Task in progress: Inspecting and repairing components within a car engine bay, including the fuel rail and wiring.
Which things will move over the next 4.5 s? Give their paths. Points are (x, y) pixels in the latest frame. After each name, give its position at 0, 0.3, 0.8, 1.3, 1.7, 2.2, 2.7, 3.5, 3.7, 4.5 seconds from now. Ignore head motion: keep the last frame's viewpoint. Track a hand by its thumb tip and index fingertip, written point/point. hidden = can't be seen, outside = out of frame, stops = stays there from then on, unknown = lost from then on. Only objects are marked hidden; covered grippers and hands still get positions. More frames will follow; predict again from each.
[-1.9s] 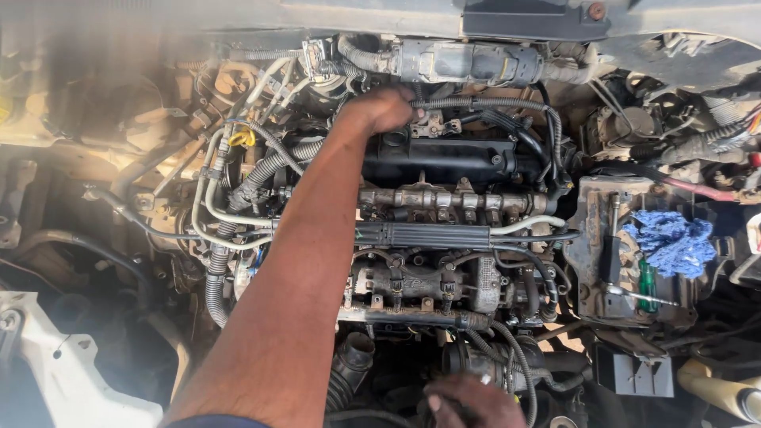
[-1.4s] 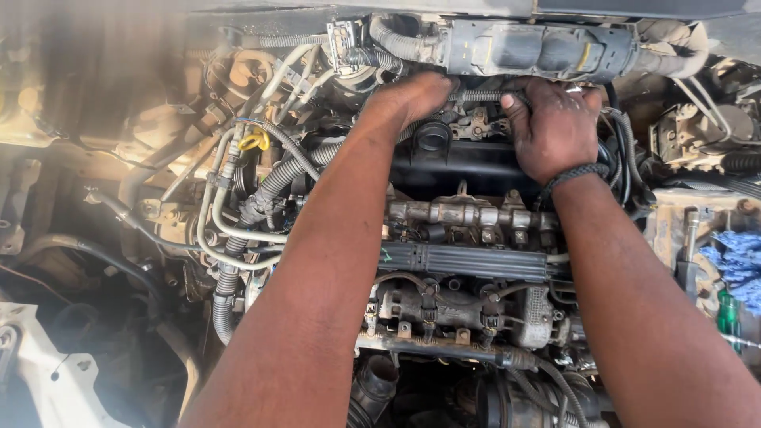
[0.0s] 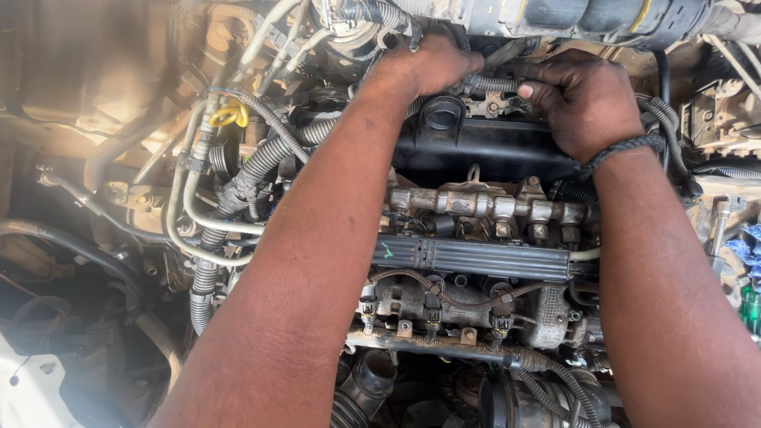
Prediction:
grey corrugated wiring harness: (490, 84) (493, 83) (506, 93) (509, 85) (506, 78) (494, 84) (497, 99) (496, 99) (497, 102) (495, 108)
left hand: (480, 57)/(449, 47) (475, 56)/(458, 73) (471, 61)/(461, 70) (478, 53)/(464, 67) (487, 42)/(463, 75) (477, 54)/(458, 68) (493, 86)/(474, 72) (489, 85)/(483, 74) (480, 93)/(453, 74) (480, 92)/(466, 83)
right hand: (521, 91)/(522, 70) (522, 86)/(523, 70) (537, 79)/(529, 78) (540, 84)/(530, 86) (535, 83)/(531, 73) (523, 97)/(526, 86) (522, 99)/(525, 87) (520, 100)/(522, 87) (520, 102)/(526, 89) (515, 93)/(528, 87)

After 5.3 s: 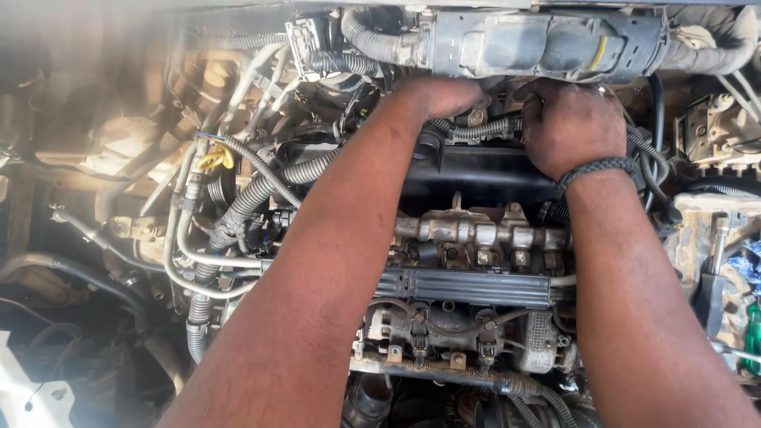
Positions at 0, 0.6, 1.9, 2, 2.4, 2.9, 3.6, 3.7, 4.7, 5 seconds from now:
left hand: (488, 101)/(477, 87) (471, 84)/(460, 68) (346, 228)/(353, 175) (274, 361)/(294, 319) outside outside outside outside outside outside
right hand: (531, 101)/(536, 98) (537, 105)/(538, 102) (526, 91)/(533, 80) (525, 92)/(532, 78) (327, 171)/(343, 144) (285, 203)/(302, 157) (309, 192)/(318, 178) (340, 204)/(348, 181) (414, 228)/(435, 226) (410, 232)/(437, 219)

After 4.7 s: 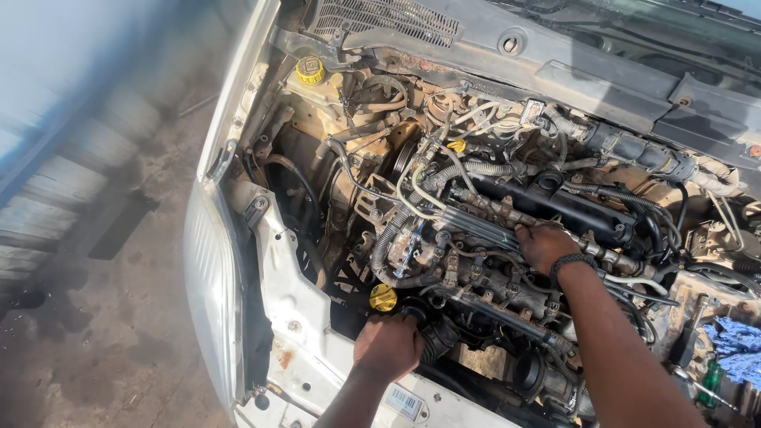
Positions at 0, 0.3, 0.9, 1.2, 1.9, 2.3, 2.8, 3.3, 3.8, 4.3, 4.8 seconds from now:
thin sleeved cable with connector: (461, 170) (461, 170) (461, 170) (461, 170) (461, 170) (419, 175) (372, 185) (392, 181) (393, 182) (386, 153) (398, 178)
left hand: (417, 334)/(406, 333) (417, 336)/(405, 334) (417, 340)/(406, 334) (419, 341)/(406, 333) (417, 335)/(406, 332) (418, 333)/(407, 331) (415, 334)/(409, 328) (373, 214)/(369, 203) (365, 204)/(365, 207) (355, 183)/(367, 178) (407, 129)/(395, 124)
right hand: (519, 227)/(524, 235) (518, 228)/(529, 230) (520, 229)/(526, 229) (518, 231)/(527, 224) (505, 216)/(501, 209) (449, 247)/(445, 230) (448, 374)/(455, 376) (456, 382)/(467, 384) (453, 382)/(472, 382) stops

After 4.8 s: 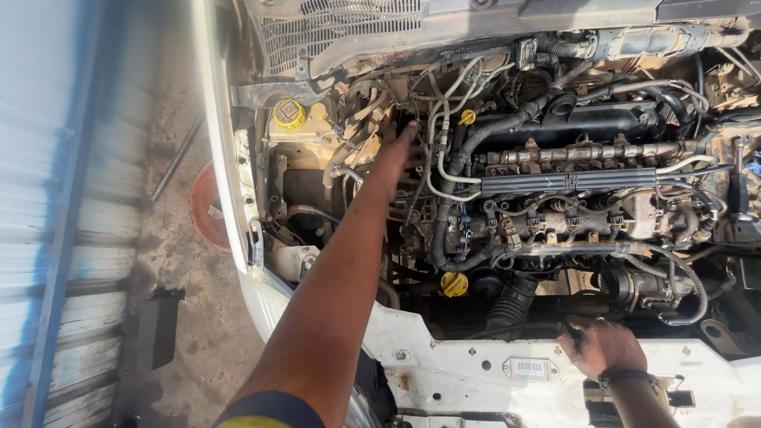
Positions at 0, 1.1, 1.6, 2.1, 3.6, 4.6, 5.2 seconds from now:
thin sleeved cable with connector: (422, 178) (408, 173) (414, 215) (391, 196) (404, 212) stops
left hand: (412, 130)/(393, 128) (414, 171)/(424, 167) (415, 256)/(427, 255) (385, 243)/(392, 244) (423, 274)/(418, 259) (420, 285)/(408, 281) (457, 293)/(445, 298)

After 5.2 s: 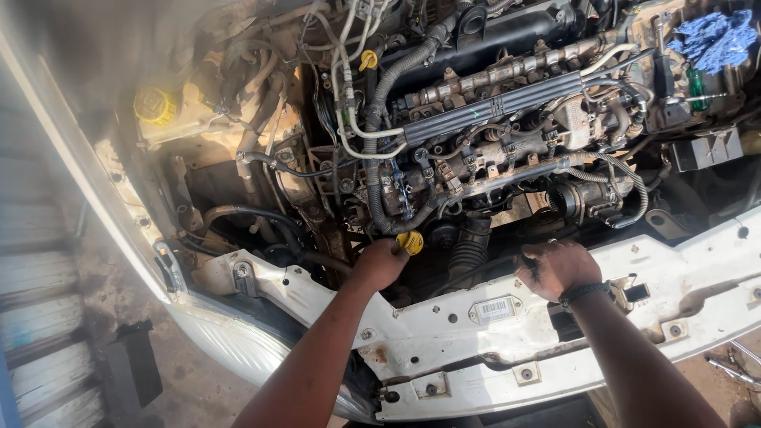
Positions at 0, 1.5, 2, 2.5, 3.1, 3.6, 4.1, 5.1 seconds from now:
blue rag: (713, 39) (713, 39) (713, 39) (713, 39) (713, 39) (696, 37) outside outside
green-handled screwdriver: (694, 86) (694, 86) (694, 86) (694, 86) (694, 86) (694, 86) (694, 86) (699, 53)
left hand: (408, 250)/(399, 258) (501, 300)/(478, 300) (506, 305)/(479, 306) (518, 289)/(495, 287) (666, 234)/(647, 242) (657, 220)/(652, 235) (659, 218)/(651, 228) (669, 214)/(663, 228)
right hand: (514, 263)/(526, 252) (530, 270)/(535, 262) outside unknown

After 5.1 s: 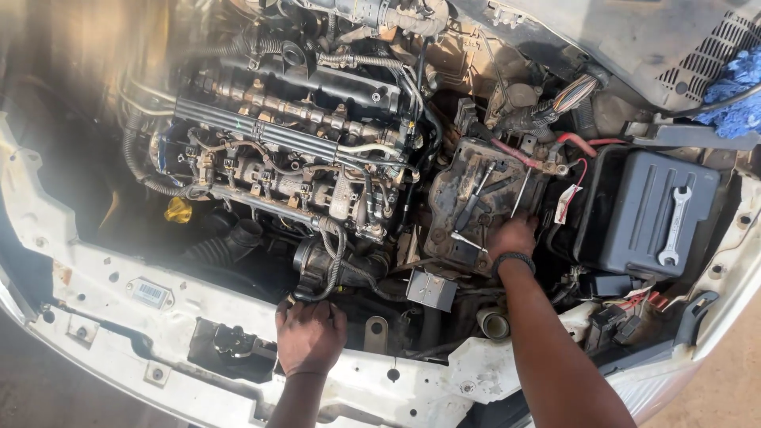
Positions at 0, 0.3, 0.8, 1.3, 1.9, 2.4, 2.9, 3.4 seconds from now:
green-handled screwdriver: (516, 214) (485, 202) (479, 210) (484, 223) (741, 287) (730, 230) (717, 218) (698, 220)
small black-handled ratchet: (472, 202) (477, 196) (466, 207) (472, 228) (735, 282) hidden hidden hidden
chrome socket extension bar: (468, 243) (468, 243) (471, 256) (474, 273) outside outside (752, 201) (733, 204)
silver open-ended wrench: (674, 226) (674, 226) (674, 226) (674, 226) (674, 226) (658, 218) (644, 224) (645, 232)
right hand: (496, 226)/(517, 215) (460, 205)/(501, 196) (448, 235)/(492, 195) (453, 252)/(466, 216) (664, 293)/(708, 249) (647, 236)/(668, 229) (636, 244)/(661, 233) (637, 249)/(657, 237)

